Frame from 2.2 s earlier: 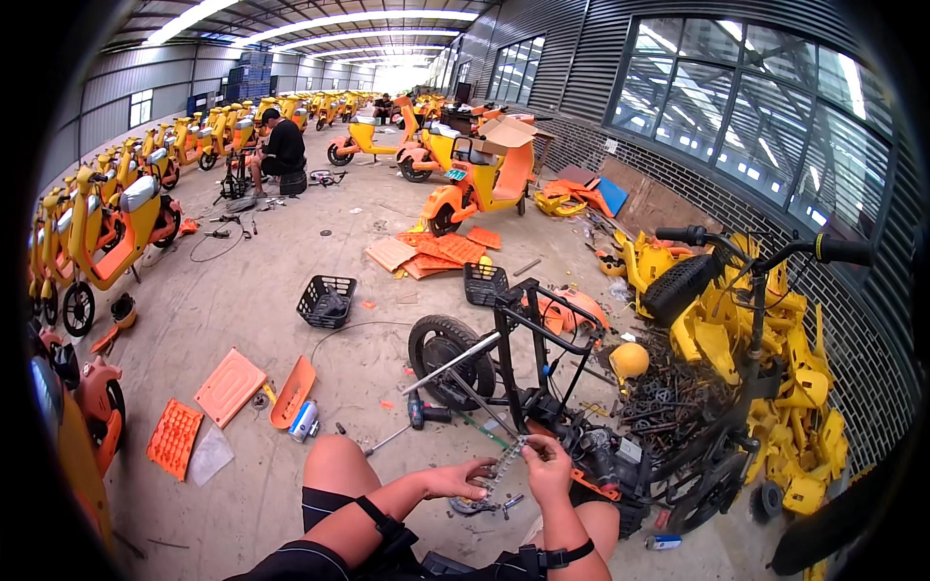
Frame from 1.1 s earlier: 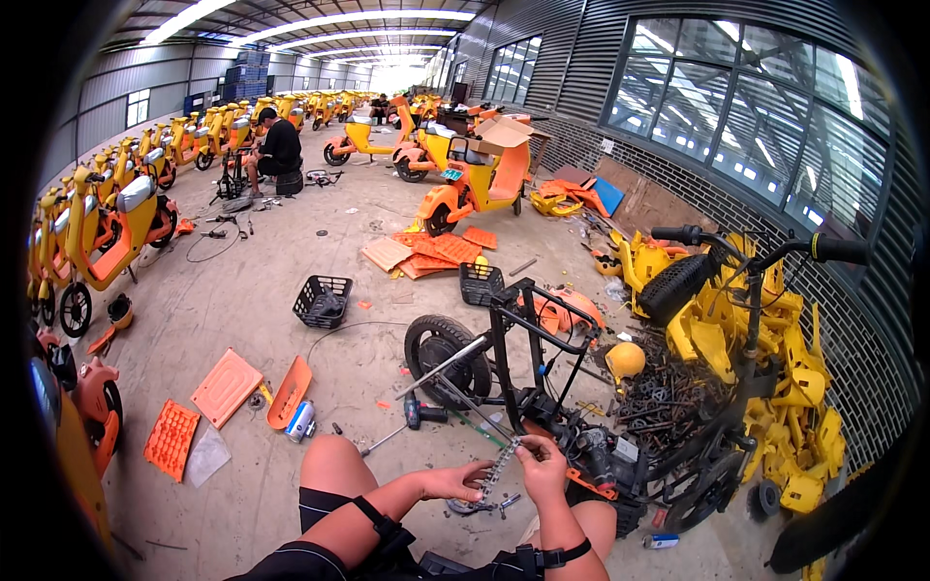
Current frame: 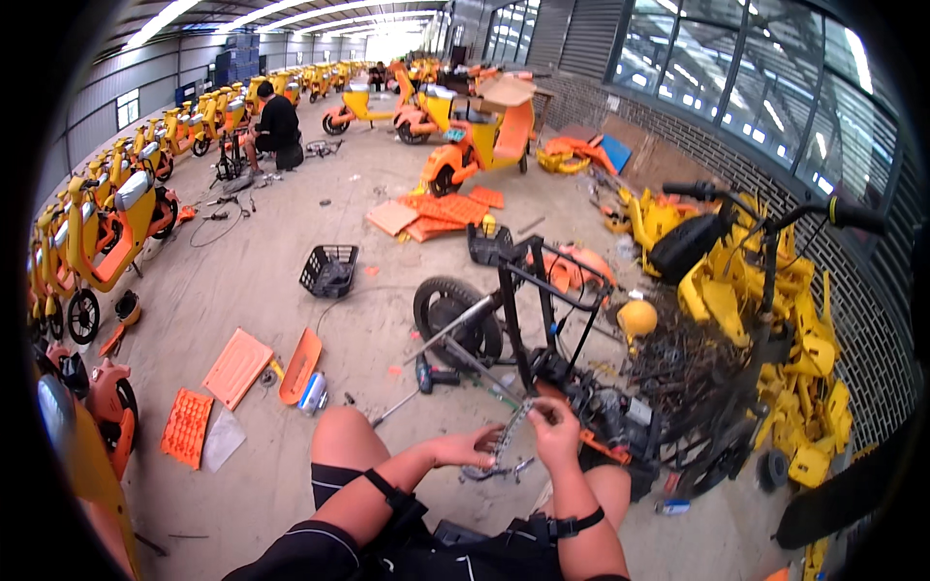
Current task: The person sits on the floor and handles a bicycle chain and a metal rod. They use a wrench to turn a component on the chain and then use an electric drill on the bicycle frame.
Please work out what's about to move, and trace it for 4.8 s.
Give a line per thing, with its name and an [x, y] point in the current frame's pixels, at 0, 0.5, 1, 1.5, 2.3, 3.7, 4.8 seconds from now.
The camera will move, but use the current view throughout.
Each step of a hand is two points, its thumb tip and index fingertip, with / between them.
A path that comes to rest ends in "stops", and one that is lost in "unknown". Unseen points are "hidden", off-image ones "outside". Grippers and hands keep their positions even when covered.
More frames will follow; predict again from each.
silver T-handle socket wrench: [481, 369] [482, 362] [484, 365] [480, 361] [406, 378] [416, 387] [464, 390]
short metal chain piece: [509, 433] [511, 431] [514, 432] [502, 436] [439, 427] [439, 413] [467, 432]
left hand: [493, 465]/[502, 427] [496, 460]/[501, 433] [500, 463]/[507, 432] [501, 460]/[500, 417] [438, 376]/[448, 378] [437, 386]/[446, 392] [488, 412]/[490, 409]
right hand: [529, 414]/[534, 405] [530, 410]/[534, 400] [532, 412]/[537, 402] [529, 410]/[533, 399] [465, 403]/[464, 375] [597, 373]/[590, 376] [493, 419]/[500, 420]

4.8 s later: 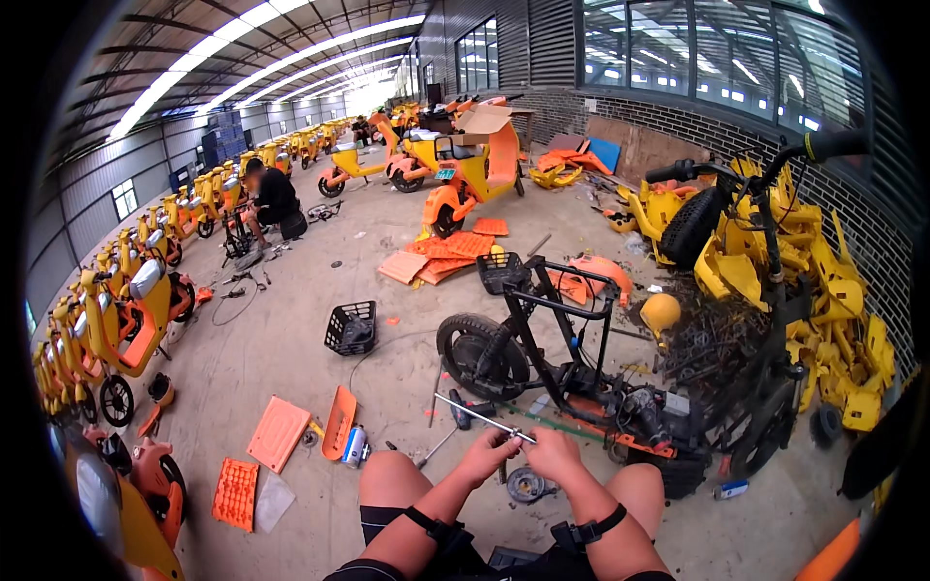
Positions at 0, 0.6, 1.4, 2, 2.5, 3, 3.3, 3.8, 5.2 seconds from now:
silver T-handle socket wrench: [491, 421] [499, 421] [513, 422] [522, 435] [531, 438] [538, 439] [537, 438] [540, 442] [547, 435]
short metal chain piece: [501, 460] [482, 449] [465, 442] [470, 437] [481, 440] [487, 438] [486, 437] [494, 444] [463, 427]
left hand: [517, 438]/[520, 435] [483, 421]/[484, 421] [465, 419]/[457, 406] [477, 432]/[476, 421] [491, 437]/[489, 423] [497, 433]/[498, 424] [495, 431]/[498, 423] [506, 440]/[510, 424] [477, 435]/[469, 416]
right hand: [523, 443]/[531, 443] [532, 441]/[538, 436] [559, 432]/[557, 426] [564, 447]/[560, 440] [559, 447]/[559, 437] [551, 449]/[554, 439] [548, 448]/[551, 438] [540, 449]/[545, 441] [545, 442]/[553, 435]

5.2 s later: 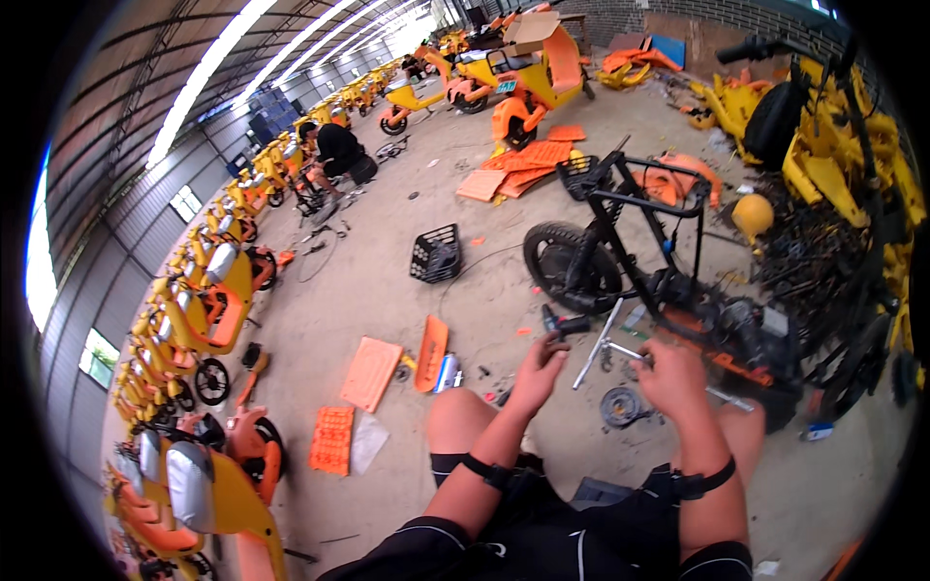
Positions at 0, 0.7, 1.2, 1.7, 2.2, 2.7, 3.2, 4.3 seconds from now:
silver T-handle socket wrench: [639, 357] [630, 357] [619, 340] [609, 339] [601, 339] [567, 340] [551, 324] [587, 357]
short metal chain piece: [551, 347] [593, 364] [564, 346] [562, 381] [552, 370] [563, 374] [575, 373] [575, 369]
left hand: [565, 356]/[558, 334] [608, 353]/[615, 359] [569, 331]/[581, 343] [544, 335]/[557, 350] [541, 330]/[550, 345] [553, 333]/[571, 335] [586, 365]/[594, 362] [593, 368]/[578, 368]
right hand: [637, 366]/[646, 357] [632, 368]/[641, 357] [659, 351]/[665, 338] [659, 347]/[672, 332] [648, 352]/[657, 342] [610, 372]/[615, 368] [595, 375]/[594, 389] [581, 422]/[590, 411]

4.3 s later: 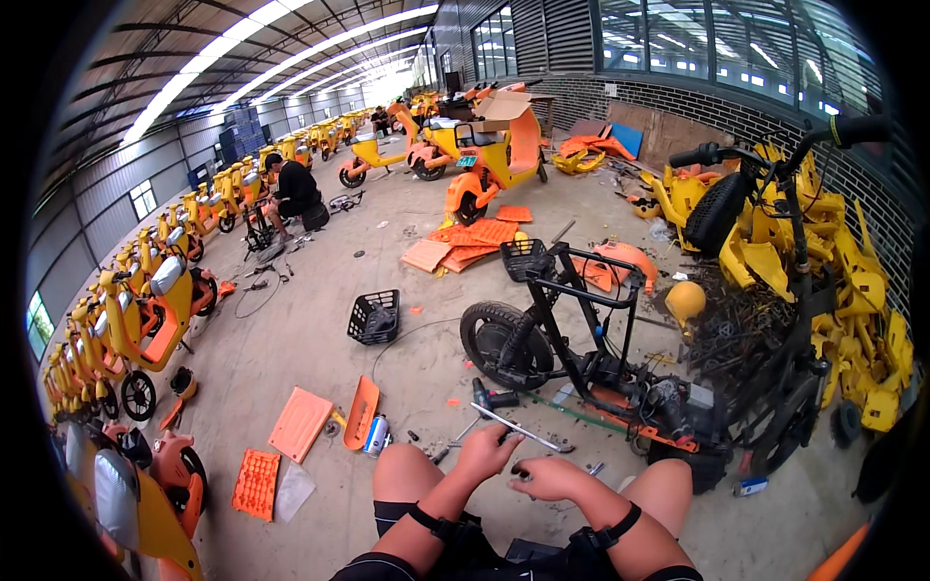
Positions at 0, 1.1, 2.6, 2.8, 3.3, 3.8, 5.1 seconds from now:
silver T-handle socket wrench: [516, 428] [533, 427] [509, 425] [502, 420] [515, 412] [519, 412] [505, 412]
short metal chain piece: [504, 439] [516, 438] [482, 429] [474, 425] [489, 428] [500, 428] [492, 424]
left hand: [522, 438]/[507, 438] [528, 441]/[519, 434] [492, 423]/[487, 412] [483, 417]/[479, 407] [505, 420]/[500, 413] [517, 425]/[512, 416] [510, 421]/[508, 411]
right hand: [511, 485]/[518, 477] [565, 438]/[583, 423] [517, 457]/[529, 466] [517, 446]/[528, 463] [537, 423]/[548, 436] [541, 426]/[548, 435] [527, 431]/[540, 435]

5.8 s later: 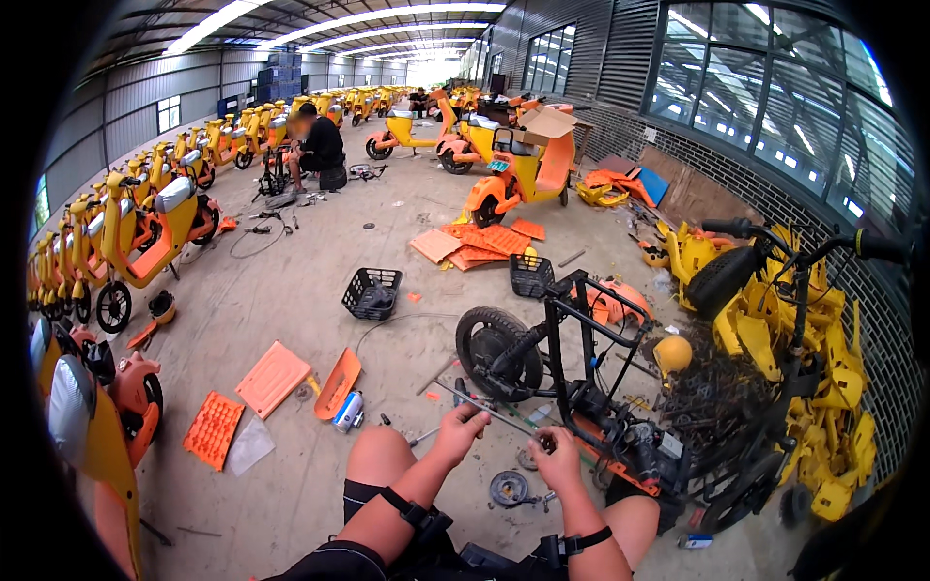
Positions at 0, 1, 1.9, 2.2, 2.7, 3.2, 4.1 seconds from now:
short metal chain piece: [472, 420] [463, 438] [462, 439] [462, 438] [457, 437] stops
left hand: [487, 414]/[488, 417] [475, 403]/[481, 410] [475, 402]/[483, 405] [472, 399]/[478, 405] [459, 392]/[469, 397] [466, 395]/[474, 404] [446, 387]/[456, 393]
right hand: [532, 442]/[539, 435] [549, 442]/[553, 435] [564, 430]/[551, 449] [545, 440]/[545, 443] [546, 440]/[544, 433] [568, 428]/[556, 441] [544, 441]/[547, 428]

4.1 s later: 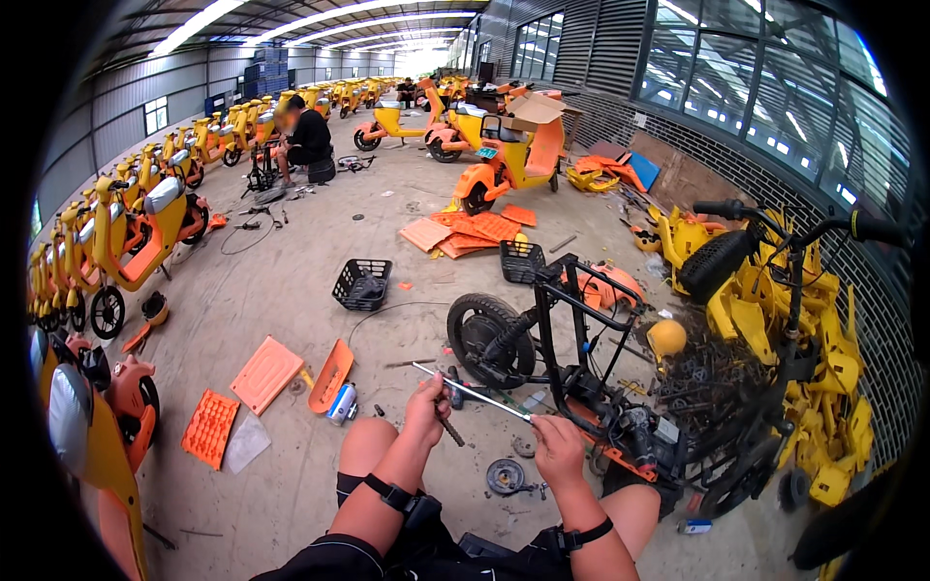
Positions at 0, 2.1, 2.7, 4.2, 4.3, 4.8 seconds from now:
silver T-handle socket wrench: [477, 395] [476, 411] [488, 411] [613, 371] [627, 362] [628, 366]
short metal chain piece: [446, 424] [452, 431] [465, 430] [494, 464] [497, 458] [496, 456]
left hand: [437, 375]/[447, 380] [457, 387]/[468, 394] [484, 402]/[486, 416] [504, 470]/[498, 471] [505, 465]/[500, 463] [504, 463]/[500, 458]
right hand: [537, 427]/[540, 414] [503, 454]/[513, 444] [512, 448]/[521, 444] [600, 401]/[595, 395] [610, 402]/[606, 396] [619, 401]/[612, 397]

